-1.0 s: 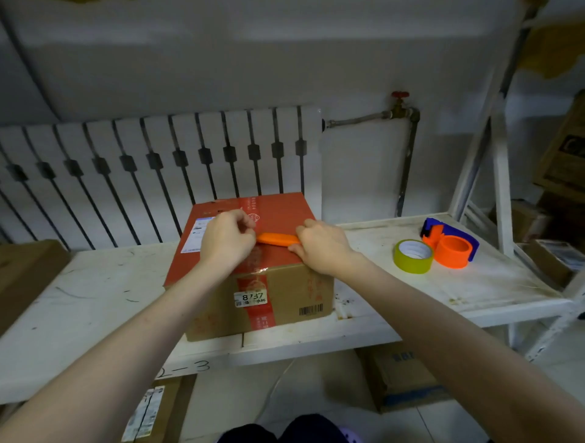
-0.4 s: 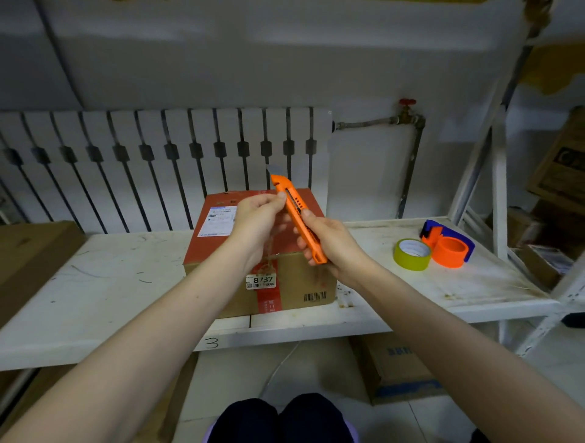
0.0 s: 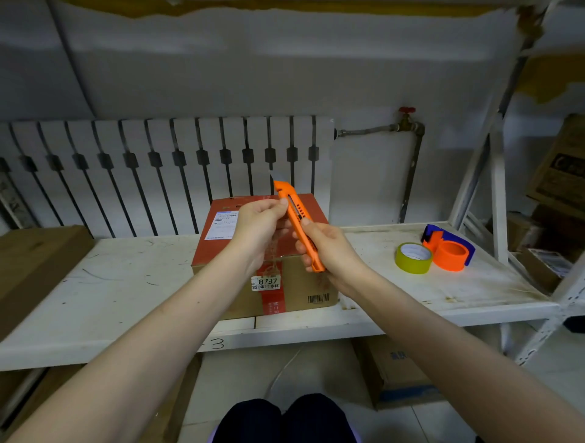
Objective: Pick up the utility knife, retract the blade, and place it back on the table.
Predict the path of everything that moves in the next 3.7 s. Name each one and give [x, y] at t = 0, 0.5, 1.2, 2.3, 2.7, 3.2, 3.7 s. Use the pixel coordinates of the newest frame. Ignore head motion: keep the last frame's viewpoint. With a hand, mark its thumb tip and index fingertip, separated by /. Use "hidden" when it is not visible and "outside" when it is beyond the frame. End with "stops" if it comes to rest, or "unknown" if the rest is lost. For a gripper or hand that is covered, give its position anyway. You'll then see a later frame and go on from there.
orange utility knife: [299, 226] [299, 229] [299, 233] [298, 227] [307, 228] [381, 235] [384, 258]
left hand: [286, 201]/[297, 208] [286, 205]/[297, 210] [290, 206]/[295, 214] [285, 204]/[288, 208] [291, 207]/[294, 212] [324, 234]/[320, 222] [326, 236]/[321, 228]
right hand: [302, 217]/[291, 234] [299, 226]/[289, 239] [297, 241]/[286, 241] [320, 241]/[297, 242] [327, 259]/[316, 232] [389, 246]/[393, 240] [388, 272]/[393, 264]

